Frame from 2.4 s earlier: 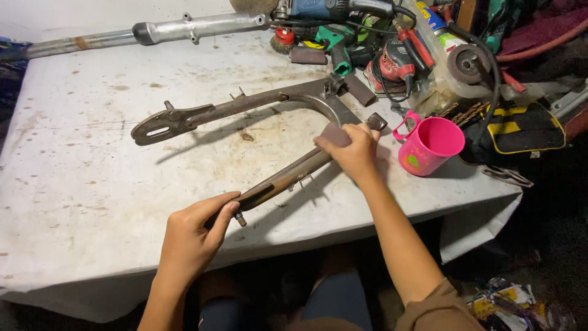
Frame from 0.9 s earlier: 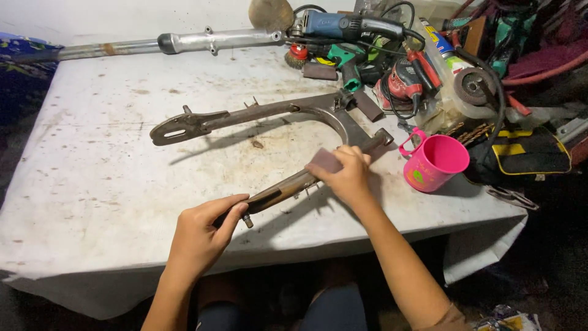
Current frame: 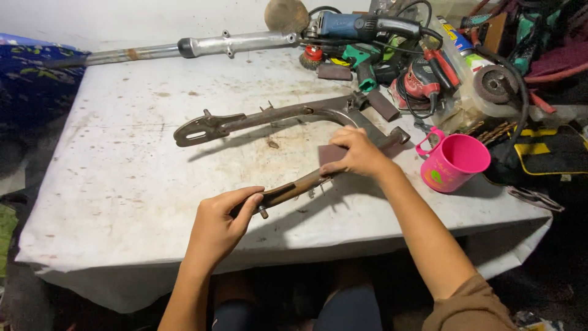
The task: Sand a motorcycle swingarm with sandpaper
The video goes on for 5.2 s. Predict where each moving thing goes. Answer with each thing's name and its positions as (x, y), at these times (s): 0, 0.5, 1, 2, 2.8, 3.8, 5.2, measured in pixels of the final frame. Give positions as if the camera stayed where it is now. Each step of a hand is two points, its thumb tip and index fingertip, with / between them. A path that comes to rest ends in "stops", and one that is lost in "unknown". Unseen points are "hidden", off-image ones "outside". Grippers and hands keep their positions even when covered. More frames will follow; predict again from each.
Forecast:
folded brown sandpaper: (331, 155) (323, 151) (318, 152) (297, 190) (281, 197) (293, 190) (341, 161)
right hand: (321, 172)/(334, 155) (313, 169)/(326, 151) (311, 170)/(321, 152) (304, 203)/(307, 184) (268, 214)/(295, 184) (273, 204)/(313, 171) (356, 189)/(343, 164)

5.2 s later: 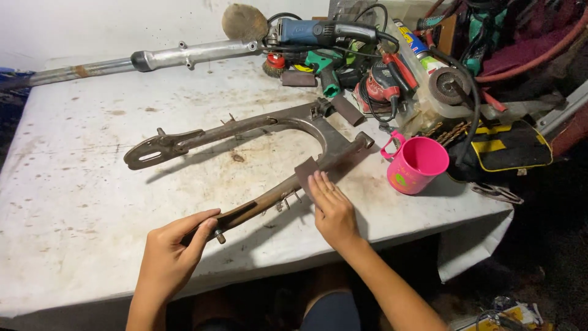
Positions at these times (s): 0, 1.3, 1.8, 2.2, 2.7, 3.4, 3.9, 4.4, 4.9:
folded brown sandpaper: (308, 175) (314, 160) (346, 136) (338, 143) (330, 149) (326, 152) (335, 147) (330, 149) (317, 160)
right hand: (326, 202)/(310, 178) (330, 194)/(316, 162) (360, 165)/(348, 138) (362, 172)/(338, 144) (355, 181)/(331, 146) (345, 185)/(329, 149) (350, 180)/(332, 146) (345, 178)/(329, 143) (340, 179)/(311, 154)

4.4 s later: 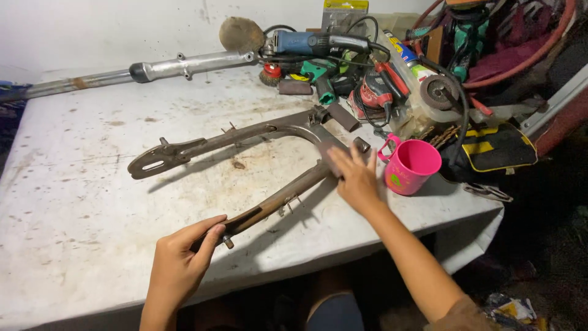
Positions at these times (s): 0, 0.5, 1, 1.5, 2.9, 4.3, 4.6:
folded brown sandpaper: (329, 154) (317, 165) (334, 156) (349, 143) (325, 158) (337, 152) (333, 150)
right hand: (345, 181)/(329, 148) (340, 182)/(311, 159) (347, 186)/(332, 154) (356, 162)/(348, 141) (339, 197)/(322, 159) (335, 190)/(334, 147) (337, 184)/(334, 145)

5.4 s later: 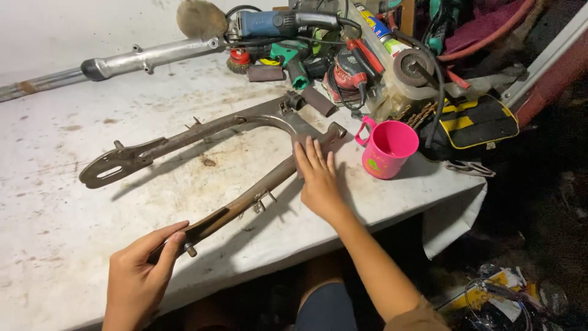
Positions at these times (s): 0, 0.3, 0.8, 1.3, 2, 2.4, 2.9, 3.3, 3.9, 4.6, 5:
folded brown sandpaper: (301, 146) (300, 146) (281, 158) (269, 165) (277, 166) (317, 140) (284, 168) (294, 155) (276, 167) (278, 162) (274, 170)
right hand: (311, 184)/(296, 145) (317, 183)/(294, 145) (315, 192)/(271, 151) (293, 203)/(264, 165) (275, 207)/(281, 158) (293, 182)/(315, 134) (265, 226)/(279, 169) (280, 200)/(293, 153) (275, 211)/(272, 171) (302, 195)/(274, 154) (306, 190)/(261, 166)

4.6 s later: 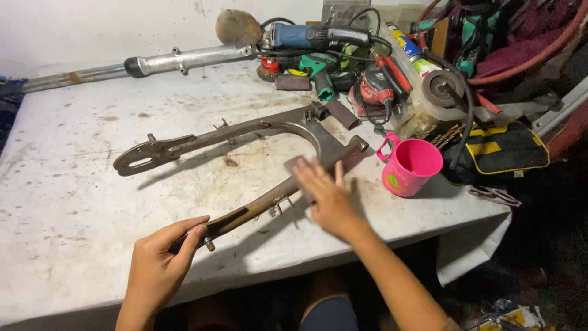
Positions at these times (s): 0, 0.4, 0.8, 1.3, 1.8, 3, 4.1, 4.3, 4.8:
folded brown sandpaper: (298, 169) (293, 177) (269, 197) (263, 206) (261, 201) (288, 182) (296, 260) (302, 241) (267, 185)
metal motorcycle swingarm: (255, 165) (253, 164) (243, 164) (238, 167) (237, 166) (235, 169) (240, 165) (244, 169) (242, 175)
right hand: (318, 205)/(294, 161) (323, 200)/(281, 172) (277, 224)/(265, 189) (273, 236)/(255, 201) (280, 226)/(253, 194) (286, 209)/(284, 178) (318, 267)/(305, 246) (315, 240)/(312, 213) (259, 176)/(271, 167)

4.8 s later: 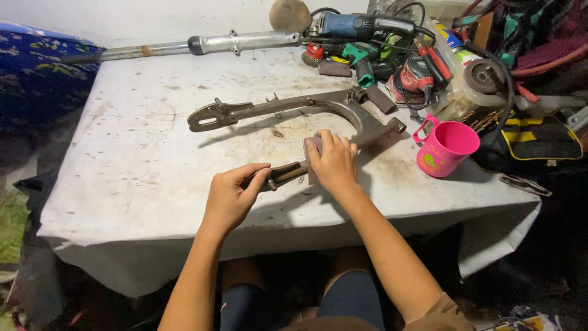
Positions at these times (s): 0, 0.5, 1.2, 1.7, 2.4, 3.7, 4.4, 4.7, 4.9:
folded brown sandpaper: (313, 153) (318, 142) (314, 168) (304, 177) (316, 167) (293, 188) (302, 218) (325, 217) (324, 210)
left hand: (265, 173)/(272, 170) (266, 172)/(272, 168) (267, 170)/(271, 167) (268, 171)/(272, 168) (266, 171)/(271, 167) (266, 172)/(271, 168) (265, 170)/(272, 164) (310, 238)/(309, 224) (326, 249)/(331, 228)
right hand: (308, 143)/(318, 137) (307, 139)/(326, 134) (308, 148)/(326, 154) (304, 155)/(318, 158) (324, 143)/(337, 150) (302, 163)/(314, 178) (299, 203)/(317, 211) (334, 207)/(336, 208) (325, 209)/(321, 205)

